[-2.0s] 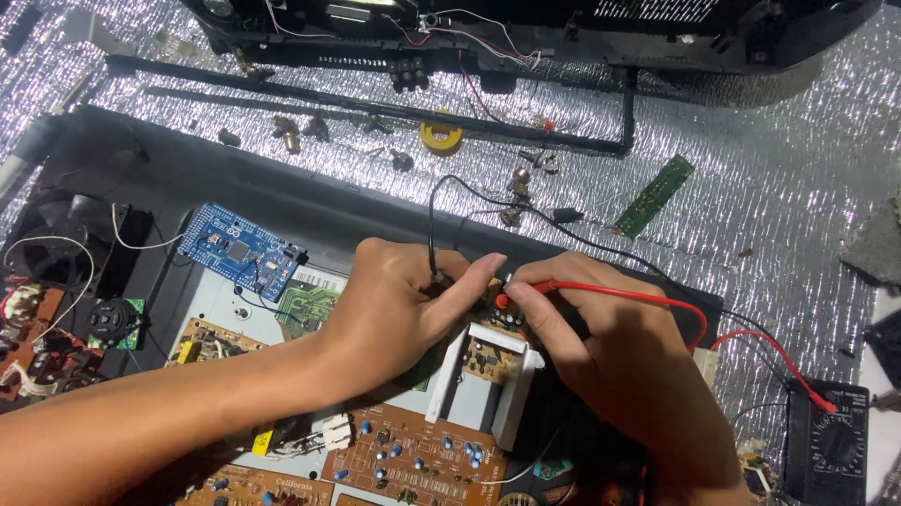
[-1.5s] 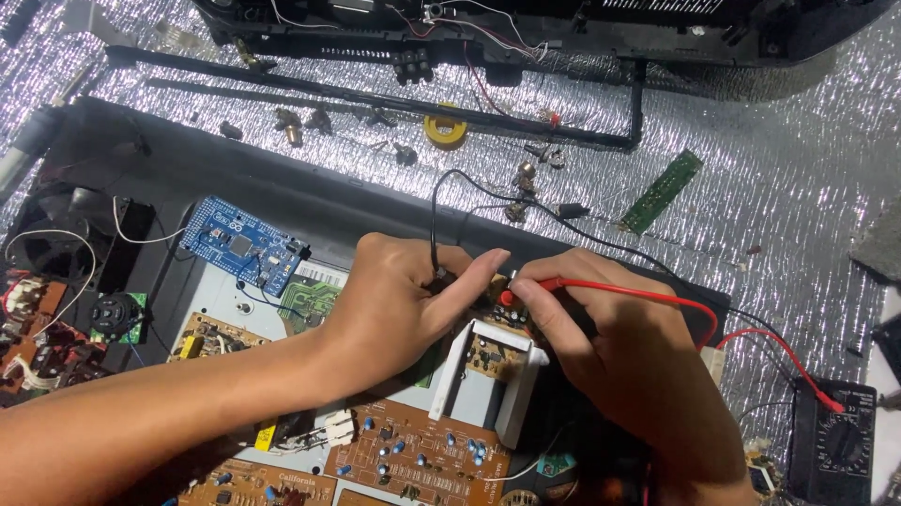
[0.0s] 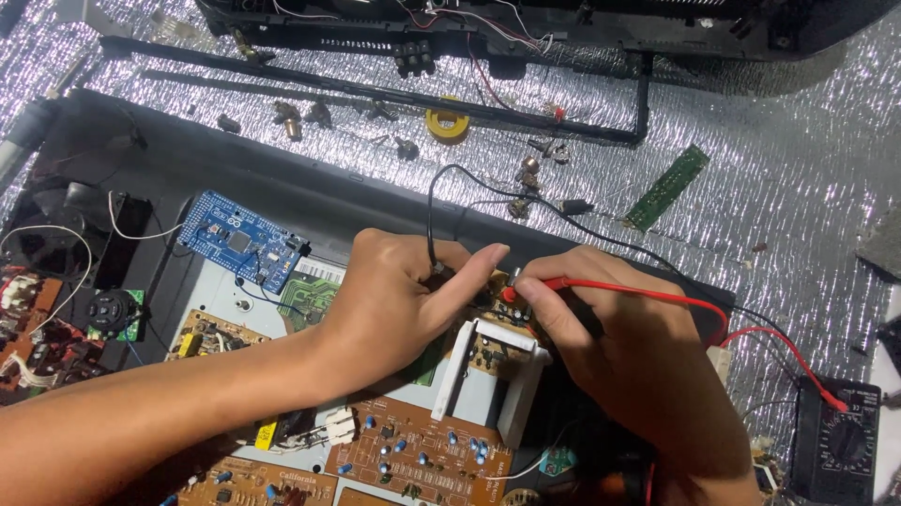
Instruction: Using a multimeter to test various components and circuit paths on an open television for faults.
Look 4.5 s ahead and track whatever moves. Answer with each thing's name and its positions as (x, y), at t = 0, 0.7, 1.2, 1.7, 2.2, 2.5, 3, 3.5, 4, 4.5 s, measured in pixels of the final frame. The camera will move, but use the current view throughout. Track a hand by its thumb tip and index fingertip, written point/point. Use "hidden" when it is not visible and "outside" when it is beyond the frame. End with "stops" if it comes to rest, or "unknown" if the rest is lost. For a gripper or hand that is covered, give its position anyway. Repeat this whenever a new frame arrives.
red multimeter probe: (528, 288) (531, 292) (537, 298) (560, 293) (526, 324) (499, 330) (506, 341) (503, 322) (494, 325) (492, 329)
black multimeter probe: (439, 271) (432, 270) (434, 279) (409, 274) (392, 316) (408, 339) (433, 343) (446, 334) (435, 335) (438, 327)
left hand: (493, 259)/(477, 289) (487, 255)/(473, 289) (486, 260)/(475, 299) (464, 269)/(453, 313) (458, 300)/(450, 343) (458, 318)/(458, 335) (476, 337)/(477, 348) (473, 324)/(457, 331) (469, 322)/(477, 305) (474, 329)/(470, 324)
right hand: (537, 305)/(522, 284) (534, 306)/(538, 298) (537, 303)/(537, 305) (555, 315)/(550, 315) (532, 334)/(526, 317) (511, 340)/(505, 318) (499, 350)/(491, 327) (498, 340)/(494, 303) (502, 336)/(492, 310) (499, 344)/(490, 318)

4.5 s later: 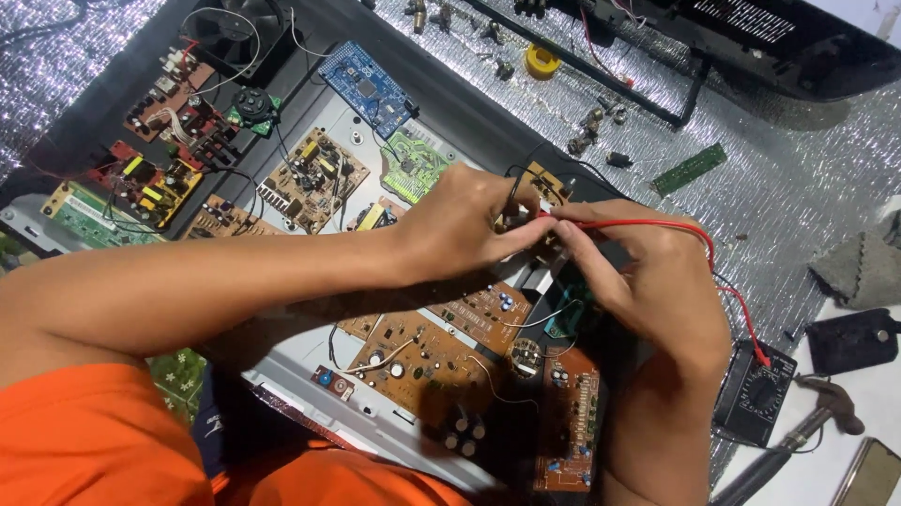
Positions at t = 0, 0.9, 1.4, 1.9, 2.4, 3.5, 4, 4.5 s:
red multimeter probe: (566, 221) (573, 225) (562, 223) (566, 225) (580, 221) (591, 230) stops
black multimeter probe: (510, 212) (544, 224) (554, 240) (555, 241) (550, 234) (532, 223) (531, 217) (544, 221)
left hand: (541, 223)/(538, 219) (545, 220)/(528, 226) (545, 239)/(537, 234) (520, 239)/(544, 229) (538, 234)/(532, 234) (546, 225)/(534, 222) (544, 223)/(528, 228) (549, 221)/(520, 237)
right hand: (568, 234)/(566, 212) (575, 235)/(569, 212) (574, 238)/(573, 218) (575, 235)/(580, 215) (583, 233)/(582, 212) (585, 234)/(570, 222) (577, 235)/(574, 219) (587, 239)/(572, 219)

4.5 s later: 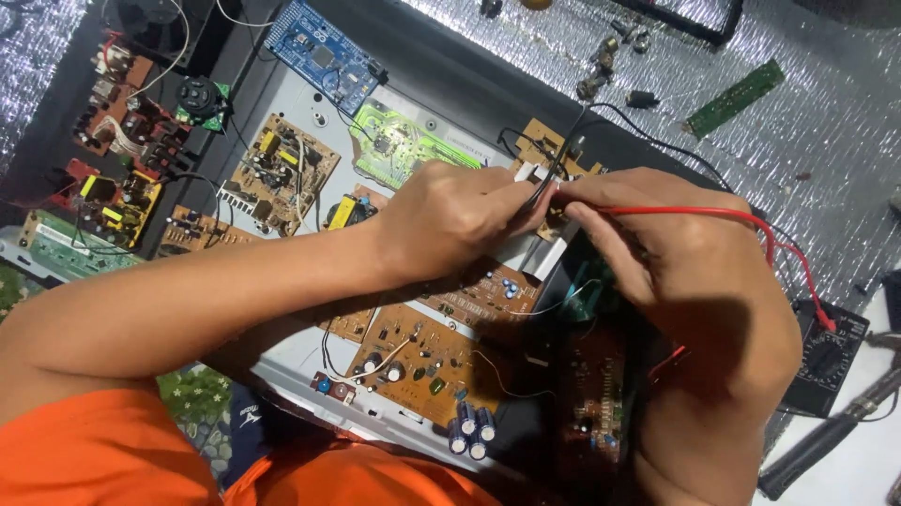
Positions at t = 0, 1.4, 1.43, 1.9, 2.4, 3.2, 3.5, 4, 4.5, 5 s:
black multimeter probe: (536, 194) (552, 194) (553, 194) (544, 180) (551, 181) (526, 189) (521, 188) stops
left hand: (542, 194)/(510, 214) (556, 189)/(538, 191) (554, 193)/(538, 193) (547, 184)/(530, 188) (548, 188)/(528, 194) (534, 180)/(514, 203) (531, 179)/(504, 205) (529, 187)/(502, 212) (530, 186)/(504, 202) (526, 181)/(507, 197)
right hand: (585, 214)/(567, 191) (582, 220)/(572, 199) (582, 220)/(574, 199) (590, 234)/(578, 207) (592, 236)/(578, 209) (595, 245)/(584, 214) (606, 244)/(592, 219) (594, 243)/(581, 219) (580, 223)/(565, 200) (582, 217)/(573, 195)

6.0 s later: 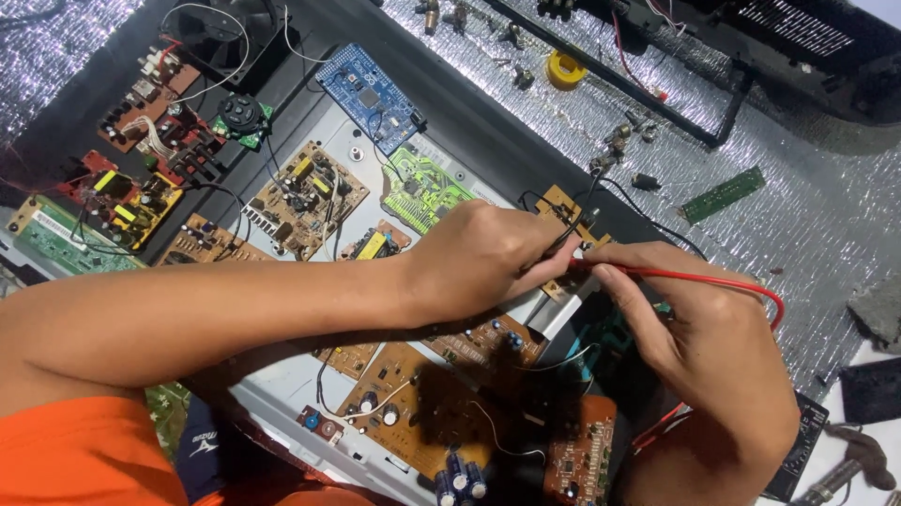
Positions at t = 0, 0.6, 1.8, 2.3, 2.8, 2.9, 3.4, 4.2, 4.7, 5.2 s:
red multimeter probe: (601, 267) (602, 267) (607, 264) (615, 263) (608, 270) (609, 269) (610, 269) (611, 284) (615, 276) (609, 270)
black multimeter probe: (553, 249) (558, 253) (588, 262) (594, 267) (582, 254) (585, 255) (587, 253) (559, 248) (571, 258) (569, 249)
left hand: (566, 245)/(536, 261) (565, 251)/(541, 262) (581, 262)/(570, 247) (579, 261)/(581, 240) (582, 261)/(562, 260) (580, 262)/(564, 257) (581, 261)/(563, 253) (573, 250)/(561, 261) (583, 264)/(572, 268) (579, 254)/(562, 266)
right hand: (610, 283)/(600, 260) (609, 282)/(601, 261) (608, 279)/(610, 258) (614, 281)/(618, 261) (611, 285)/(605, 263) (609, 285)/(605, 263) (611, 281)/(607, 259) (620, 299)/(620, 277) (614, 286)/(611, 272) (606, 278)/(606, 270)

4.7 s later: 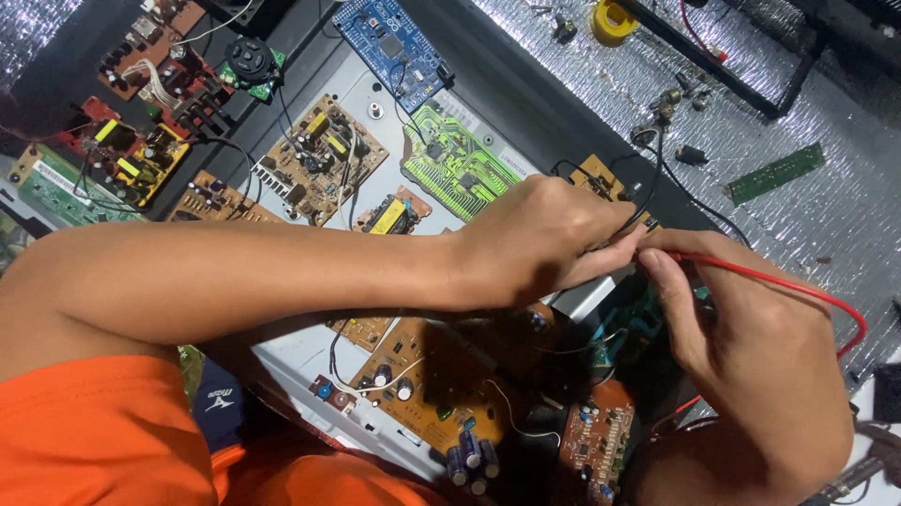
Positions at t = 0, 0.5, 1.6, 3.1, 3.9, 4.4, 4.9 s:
red multimeter probe: (662, 254) (655, 248) (634, 248) (787, 253) (787, 246) (780, 244) (802, 251)
black multimeter probe: (617, 232) (613, 223) (597, 219) (568, 175) (546, 237) (547, 266) (547, 216)
left hand: (630, 239)/(616, 244) (624, 229)/(603, 241) (613, 220)/(585, 231) (616, 159)/(583, 192) (573, 211)/(548, 237) (562, 233)/(551, 255) (573, 187)/(553, 219)
right hand: (659, 264)/(657, 250) (651, 256)/(650, 247) (640, 255)/(638, 247) (821, 257)/(811, 253) (810, 247)/(802, 238) (807, 247)/(797, 241) (844, 259)/(831, 263)

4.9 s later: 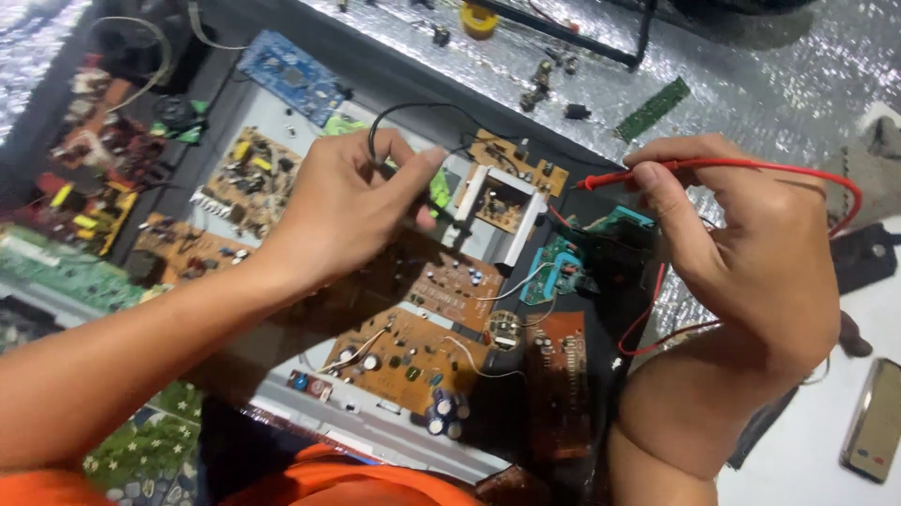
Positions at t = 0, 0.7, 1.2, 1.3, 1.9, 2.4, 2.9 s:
red multimeter probe: (625, 174) (479, 148) (477, 149) (481, 148) (605, 230) (627, 244) (606, 226)
black multimeter probe: (420, 197) (334, 105) (327, 65) (333, 65) (410, 159) (555, 219) (541, 217)
left hand: (434, 167)/(426, 198) (345, 51)/(353, 73) (353, 33)/(351, 62) (356, 33)/(357, 60) (458, 148)/(454, 184) (594, 217)/(579, 223) (573, 213)/(559, 219)
right hand: (652, 171)/(650, 179) (499, 144)/(499, 146) (495, 148)/(492, 141) (498, 146)/(494, 140) (643, 234)/(626, 224) (654, 244)/(646, 226) (627, 228)/(621, 215)

